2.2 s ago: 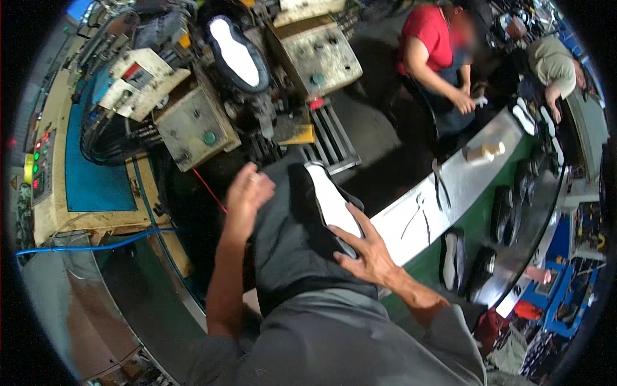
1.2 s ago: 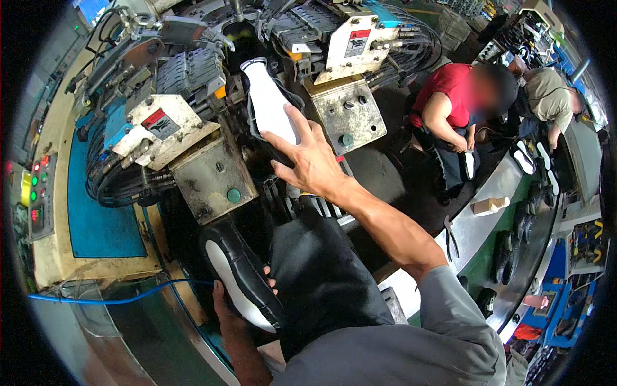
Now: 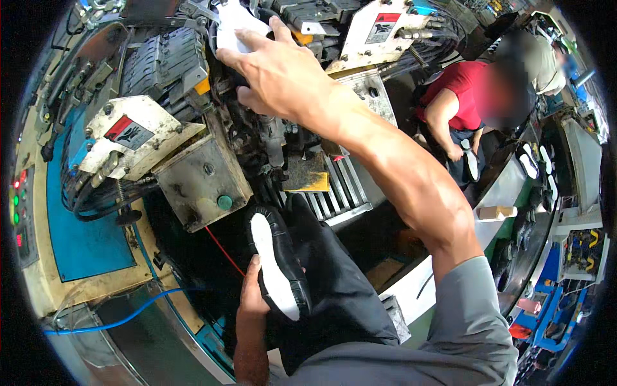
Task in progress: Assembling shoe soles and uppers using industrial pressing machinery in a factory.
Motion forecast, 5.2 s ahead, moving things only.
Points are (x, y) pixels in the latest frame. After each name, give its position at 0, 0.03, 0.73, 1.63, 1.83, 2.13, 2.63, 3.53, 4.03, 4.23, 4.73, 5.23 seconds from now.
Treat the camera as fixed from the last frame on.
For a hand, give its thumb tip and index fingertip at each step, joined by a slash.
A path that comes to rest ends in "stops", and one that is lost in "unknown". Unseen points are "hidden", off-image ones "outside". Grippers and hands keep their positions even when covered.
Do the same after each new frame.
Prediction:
black shoe with white insole: (278, 263) (278, 264) (290, 279) (254, 315) (238, 321) (146, 310) hidden hidden hidden hidden hidden hidden
black shoe with white insole: (241, 34) (241, 32) hidden hidden hidden hidden hidden hidden hidden hidden (267, 112) (267, 112)
black shoe with white insole: (444, 331) (444, 331) (444, 331) (444, 331) (444, 331) (444, 331) (450, 320) (440, 340) (378, 375) (390, 377) (388, 362) (387, 345)
left hand: (253, 255)/(283, 250) (254, 256)/(284, 250) (283, 306)/(271, 264) (267, 338)/(245, 311) (235, 330)/(242, 314) (162, 314)/(147, 310) (335, 275)/(340, 259) (411, 272)/(404, 248) (326, 297)/(324, 275) (334, 296)/(333, 275) (335, 292)/(329, 265) (345, 291)/(335, 269)
right hand: (242, 85)/(225, 45) (241, 85)/(224, 45) (315, 289)/(300, 267) (273, 326)/(270, 299) (292, 333)/(283, 318) (343, 310)/(337, 297) (444, 321)/(454, 315) (395, 312)/(402, 286) (346, 334)/(357, 294) (338, 317)/(349, 275) (351, 305)/(351, 273) (358, 292)/(363, 266)

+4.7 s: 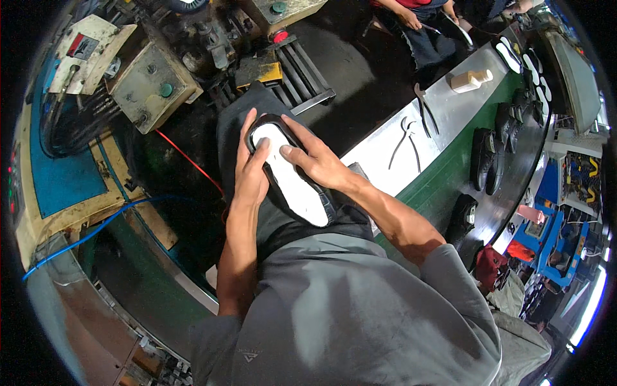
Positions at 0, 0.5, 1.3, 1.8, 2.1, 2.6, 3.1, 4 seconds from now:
black shoe with white insole: (183, 4) (183, 4) (183, 4) (178, 16) (154, 117) (182, 195) (210, 173) (213, 137)
black shoe with white insole: (292, 172) (306, 160) (293, 132) hidden hidden hidden hidden hidden
left hand: (259, 133)/(256, 112) (280, 140)/(272, 124) (230, 94)/(227, 87) (163, 4)/(174, 2) (108, 126)/(160, 93) (156, 209)/(189, 185) (179, 170)/(215, 158) (186, 130)/(212, 125)
right hand: (282, 149)/(284, 118) (294, 138)/(303, 118) (317, 200)/(303, 170) (247, 55)/(223, 16) (186, 27)/(167, 1) (186, 28)/(166, 4) (176, 13)/outside outside

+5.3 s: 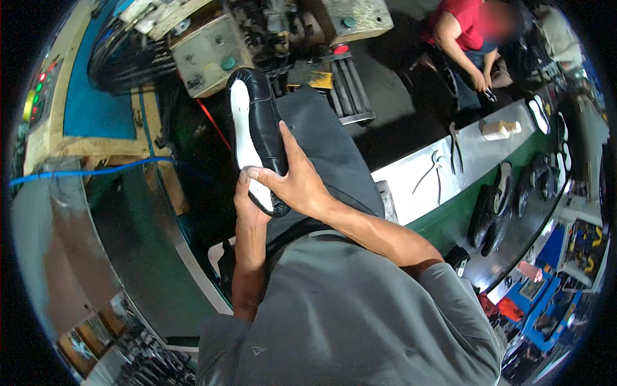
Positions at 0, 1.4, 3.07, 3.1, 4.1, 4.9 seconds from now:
black shoe with white insole: (257, 142) hidden (121, 187) stops
black shoe with white insole: (456, 261) (438, 273) (338, 162) (339, 162) (329, 164) (331, 172)
left hand: (243, 170)/(257, 146) (374, 183)/(382, 174) (324, 195)/(331, 154) (324, 195)/(331, 155) (331, 119)/(327, 104) (331, 126)/(329, 113)
right hand: (251, 174)/(287, 125) (424, 292)/(439, 298) (362, 182)/(355, 158) (363, 184)/(356, 161) (327, 140)/(347, 108) (336, 137)/(342, 108)

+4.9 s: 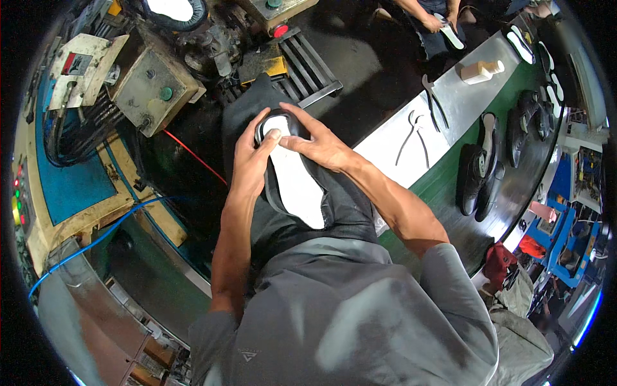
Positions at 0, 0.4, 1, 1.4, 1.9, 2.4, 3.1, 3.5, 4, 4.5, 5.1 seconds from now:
black shoe with white insole: (175, 12) (175, 12) (175, 12) (175, 12) (170, 0) (122, 109) (171, 159) (194, 140) (191, 116) (175, 120) (177, 203)
black shoe with white insole: (294, 172) (302, 168) (303, 162) (296, 151) (305, 83) outside outside outside outside hidden hidden
left hand: (274, 129)/(271, 113) (283, 132)/(278, 114) (296, 185)/(283, 157) (268, 108)/(254, 90) (154, 4)/(164, 6) (102, 147)/(152, 103) (163, 172)/(199, 146) (185, 149)/(221, 135) (184, 131)/(216, 117) (175, 130)/(199, 115) (193, 203)/(202, 187)
right hand: (281, 141)/(282, 104) (291, 133)/(290, 104) (310, 219)/(308, 173) (318, 210)/(298, 183) (322, 161)/(303, 126) (184, 36)/(156, 15) (179, 43)/(153, 22) (154, 16)/outside (130, 1)/outside (197, 63)/(190, 34) (227, 181)/(230, 174)

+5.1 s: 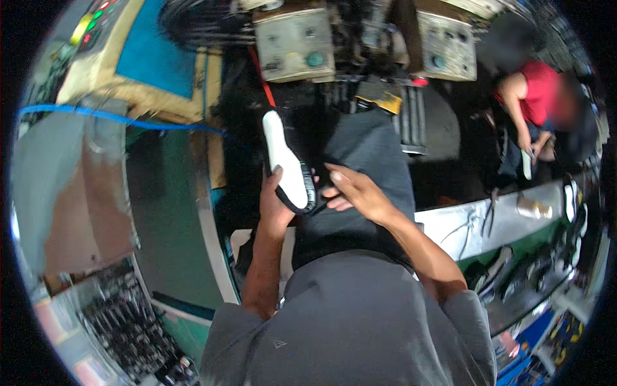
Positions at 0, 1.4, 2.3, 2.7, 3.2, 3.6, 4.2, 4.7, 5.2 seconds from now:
black shoe with white insole: (288, 162) hidden hidden (174, 146) (174, 146) (174, 146) (174, 146) hidden hidden
black shoe with white insole: hidden (477, 293) (432, 194) (400, 202) (407, 198) (410, 198) (413, 202) (432, 203) (425, 211)
left hand: (279, 168)/(292, 160) (365, 143)/(369, 139) (383, 209)/(395, 177) (383, 160)/(386, 138) (383, 158)/(385, 139) (393, 158)/(392, 139) (394, 162)/(397, 144) (373, 214)/(370, 182) (376, 221)/(377, 184)
right hand: (335, 176)/(329, 169) (444, 279)/(457, 291) (420, 195)/(412, 184) (381, 188)/(403, 154) (391, 187)/(407, 150) (386, 174)/(401, 139) (394, 171)/(404, 150) (391, 234)/(412, 202) (408, 211)/(414, 196)

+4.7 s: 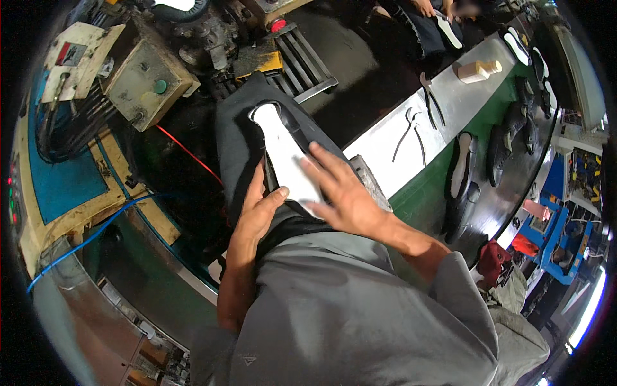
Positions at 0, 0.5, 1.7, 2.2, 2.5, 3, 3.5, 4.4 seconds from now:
black shoe with white insole: (178, 9) (178, 9) (178, 9) (178, 9) (178, 9) outside (122, 99) (196, 148)
black shoe with white insole: (288, 159) (294, 159) (282, 151) (278, 157) (278, 155) (294, 63) outside outside
left hand: (286, 186)/(270, 154) (293, 191)/(275, 153) (241, 112)/(249, 105) (267, 119)/(249, 102) (260, 124)/(244, 100) (143, 5)/(160, 1) (89, 130)/(142, 87) (168, 146)/(205, 131)
right hand: (311, 198)/(311, 152) (319, 160)/(324, 139) (316, 204)/(289, 191) (314, 206)/(285, 197) (314, 205)/(287, 195) (317, 149)/(294, 109) (188, 17)/outside (161, 14)/outside

